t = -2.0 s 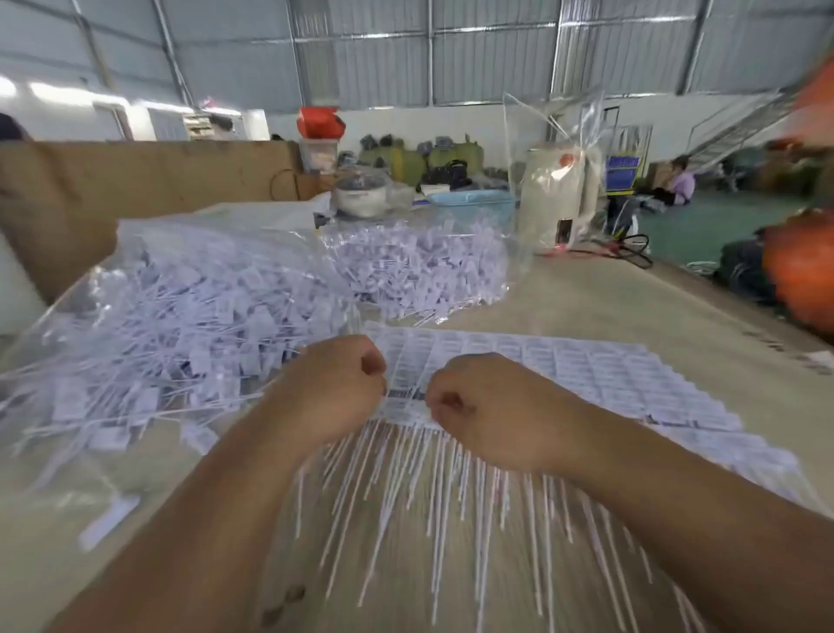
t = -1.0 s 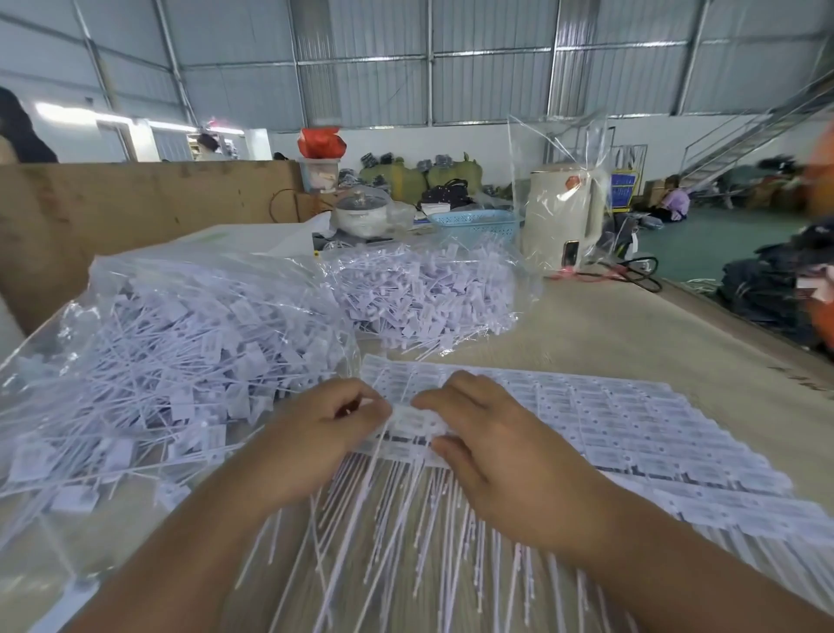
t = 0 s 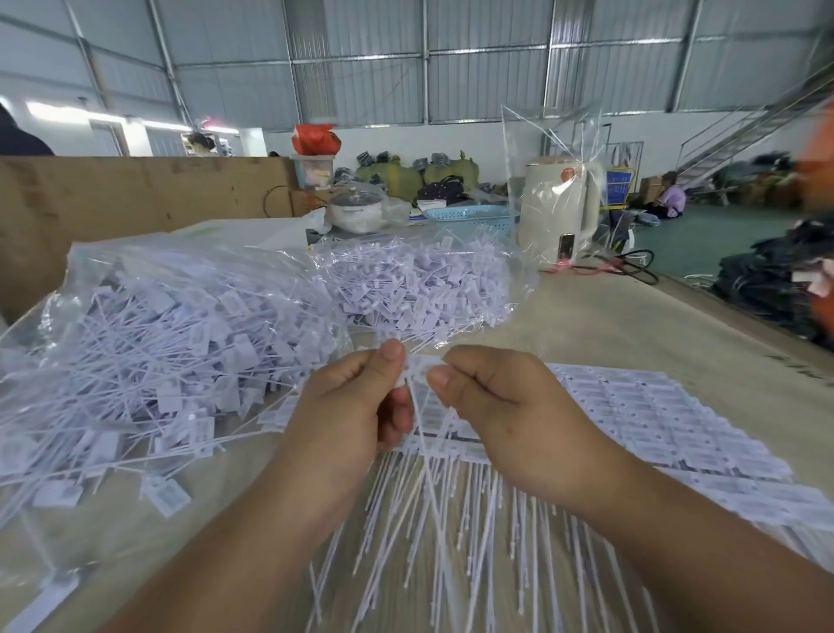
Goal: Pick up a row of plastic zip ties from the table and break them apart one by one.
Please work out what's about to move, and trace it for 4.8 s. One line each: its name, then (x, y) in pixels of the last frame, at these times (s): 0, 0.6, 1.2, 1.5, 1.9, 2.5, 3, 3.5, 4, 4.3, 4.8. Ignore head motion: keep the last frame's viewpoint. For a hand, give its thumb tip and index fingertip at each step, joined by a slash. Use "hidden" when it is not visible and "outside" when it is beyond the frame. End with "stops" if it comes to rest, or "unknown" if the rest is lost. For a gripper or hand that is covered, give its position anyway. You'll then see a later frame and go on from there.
row of white zip ties: (425, 369) (435, 394) (432, 411) (436, 403) (437, 368) (439, 430) (436, 414) (444, 403) (450, 411) (448, 428) (464, 427)
left hand: (400, 343)/(412, 394) (419, 365)/(418, 435) (418, 374)/(406, 439) (418, 371)/(412, 425) (407, 352)/(422, 390) (430, 369)/(425, 434) (417, 389)/(416, 443) (426, 382)/(413, 434) (452, 384)/(416, 448) (445, 403)/(419, 463) (470, 416)/(448, 426)
right hand: (429, 369)/(468, 415) (428, 408)/(445, 413) (435, 419)/(470, 460) (431, 403)/(488, 442) (438, 363)/(489, 416) (428, 406)/(418, 380) (418, 426)/(457, 456) (430, 413)/(500, 443) (417, 434)/(411, 384) (411, 445)/(406, 382) (413, 440)/(430, 444)

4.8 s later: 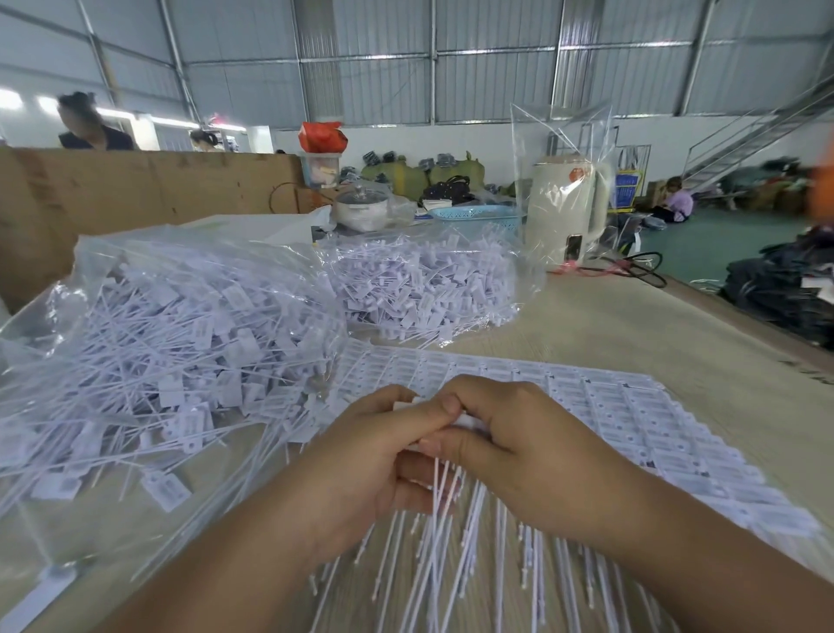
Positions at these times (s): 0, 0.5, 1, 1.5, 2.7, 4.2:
row of white zip ties: (469, 423) (469, 438) (445, 422) (445, 369) (672, 470) (519, 327)
bunch of separated white zip ties: (414, 409) (419, 412) (397, 397) (417, 382) (416, 404) (338, 356)
left hand: (476, 411)/(453, 423) (459, 423)/(477, 424) (454, 399)/(461, 405) (423, 362)/(442, 371) (483, 411)/(495, 428) (382, 348)/(384, 344)
right hand: (418, 436)/(435, 440) (408, 450)/(416, 389) (450, 411)/(506, 444) (451, 353)/(496, 410) (450, 396)/(430, 332) (502, 326)/(556, 369)

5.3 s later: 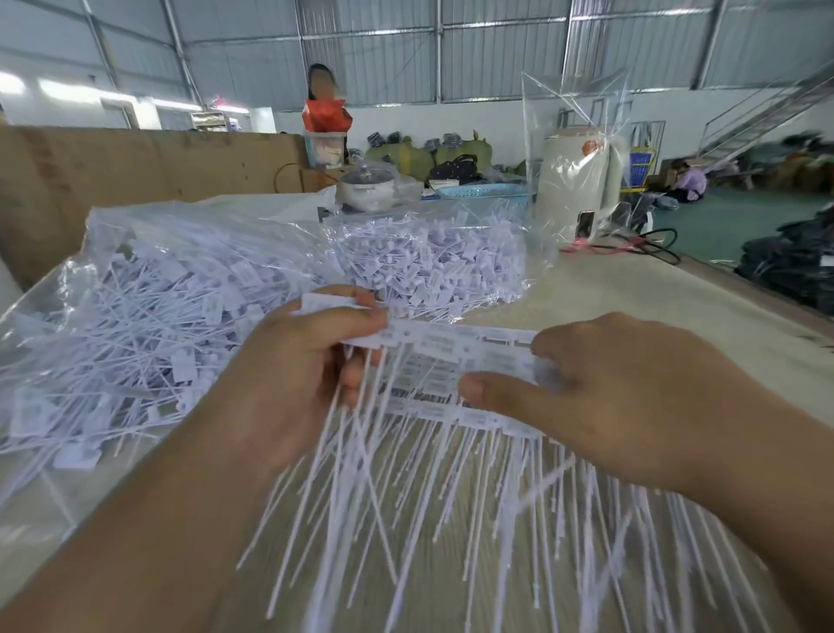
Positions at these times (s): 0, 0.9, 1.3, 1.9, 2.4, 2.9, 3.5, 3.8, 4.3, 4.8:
row of white zip ties: (469, 350) (437, 333) (401, 318) (456, 346) (471, 346) (558, 282) (484, 384) (463, 370) (481, 347) (477, 374)
bunch of separated white zip ties: (341, 313) (274, 309) (291, 304) (361, 319) (388, 333) (334, 314) (412, 357) (381, 335) (389, 329) (399, 345)
left hand: (385, 328)/(379, 322) (284, 287)/(268, 299) (302, 285)/(281, 301) (417, 337)/(407, 317) (448, 332)/(443, 325) (364, 297)/(356, 310) (474, 377)/(478, 376) (424, 356)/(425, 342) (432, 334)/(430, 323) (445, 351)/(457, 348)
right hand: (465, 386)/(566, 414) (532, 313)/(604, 360) (536, 355)/(524, 343) (464, 373)/(443, 317) (455, 346)/(506, 391) (527, 265)/(515, 293) (435, 400)/(426, 312) (460, 385)/(470, 398) (464, 355)/(503, 389) (455, 390)/(452, 349)

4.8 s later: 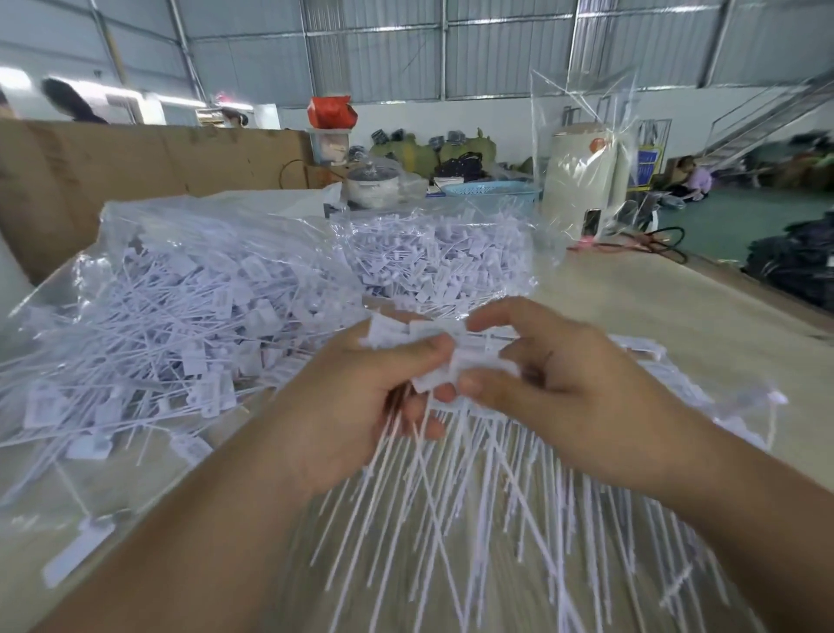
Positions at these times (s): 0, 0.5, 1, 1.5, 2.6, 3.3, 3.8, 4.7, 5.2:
row of white zip ties: (485, 365) (489, 362) (477, 347) (492, 366) (477, 374) (532, 299) hidden hidden hidden
bunch of separated white zip ties: (407, 337) (406, 335) (399, 321) (422, 338) (403, 329) (420, 336) (445, 348) (444, 330) (420, 327)
left hand: (452, 343)/(464, 341) (460, 356)/(447, 332) (442, 341)/(434, 320) (468, 358)/(472, 344) (448, 350)/(434, 323) (454, 346)/(447, 333) (462, 339)/(463, 343) (484, 392)/(509, 381) (459, 392)/(455, 358)
right hand: (463, 380)/(459, 341) (468, 377)/(459, 328) (470, 342)/(531, 385) (469, 376)/(457, 311) (463, 388)/(505, 424) (509, 305)/(514, 337) (443, 361)/(430, 374) (449, 343)/(448, 361) (458, 376)/(429, 415)

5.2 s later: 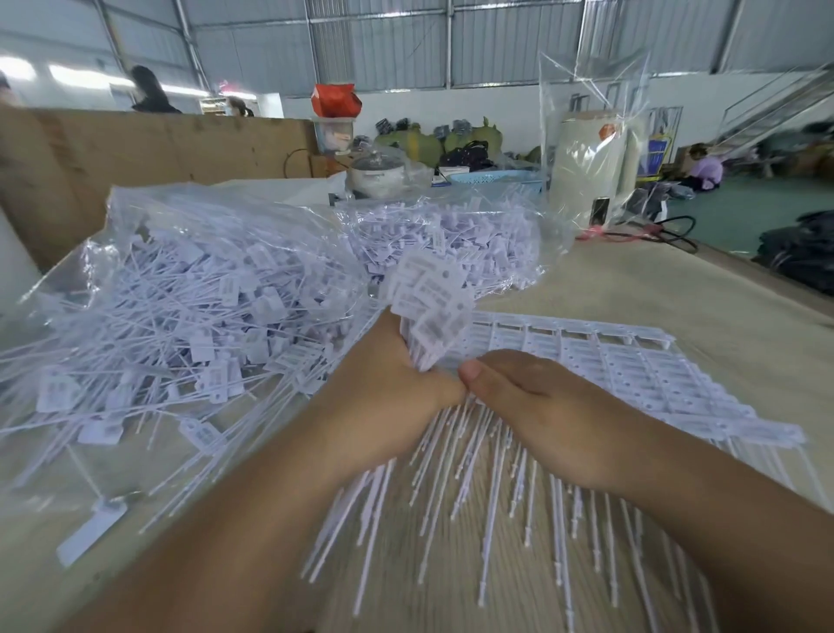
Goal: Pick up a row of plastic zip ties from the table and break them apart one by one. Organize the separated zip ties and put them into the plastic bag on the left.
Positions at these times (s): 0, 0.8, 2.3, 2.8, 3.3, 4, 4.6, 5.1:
bunch of separated white zip ties: (427, 313) (320, 328) hidden hidden hidden hidden hidden hidden
row of white zip ties: (704, 428) (473, 395) (456, 402) (459, 411) (470, 389) (489, 374) (504, 341) (498, 315)
left hand: (466, 378)/(463, 345) (339, 371)/(297, 320) (418, 410)/(422, 386) (417, 425)/(418, 408) (430, 379)/(422, 386) (461, 352)/(464, 390) (459, 318)/(474, 355) (443, 293)/(463, 342)
right hand: (466, 362)/(435, 402) (523, 418)/(508, 398) (475, 410)/(481, 392) (479, 409)/(468, 386) (484, 384)/(464, 373) (488, 393)/(478, 395) (458, 362)/(485, 367) (457, 333)/(481, 346)

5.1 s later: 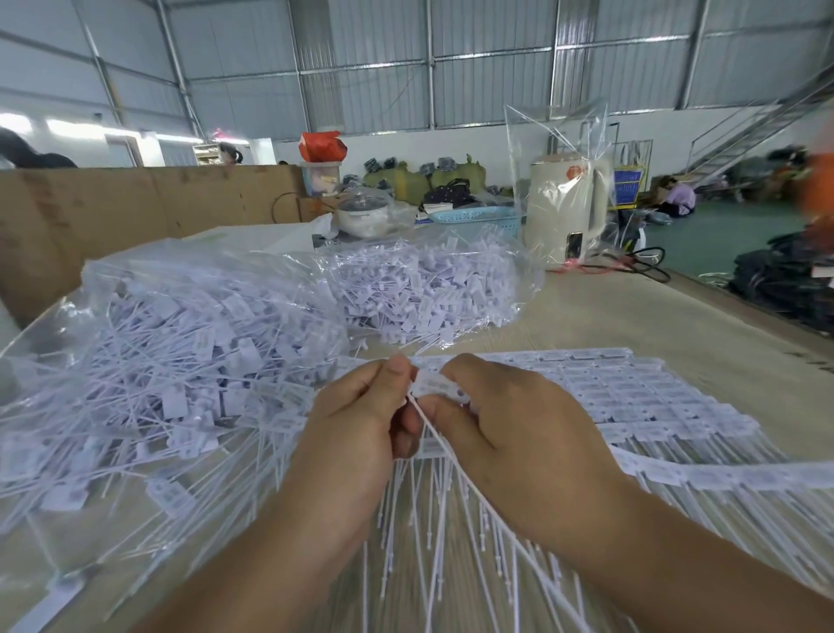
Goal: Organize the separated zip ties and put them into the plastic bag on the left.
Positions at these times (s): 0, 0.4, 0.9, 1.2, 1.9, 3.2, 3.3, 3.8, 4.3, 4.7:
row of white zip ties: (439, 386) (477, 353) (442, 422) (460, 442) (453, 422) (444, 429) (443, 433) (446, 424) (445, 400) (439, 377)
small bunch of white zip ties: hidden (367, 384) (396, 431) (400, 432) (411, 436) (400, 435) (399, 436) (402, 424) (389, 394) (390, 384)
left hand: (406, 349)/(426, 397) (360, 360)/(382, 374) (434, 369)/(449, 425) (456, 420)/(450, 437) (433, 396)/(451, 412) (442, 394)/(460, 417) (450, 383)/(460, 416) (424, 405)/(439, 410) (424, 387)/(434, 394) (414, 360)/(431, 362)
right hand: (417, 391)/(444, 401) (445, 363)/(480, 393) (410, 433)/(403, 377) (402, 458)/(394, 384) (428, 436)/(483, 446) (414, 448)/(408, 379) (413, 455)/(408, 386) (427, 434)/(468, 451) (425, 408)/(475, 430) (425, 391)/(478, 422)

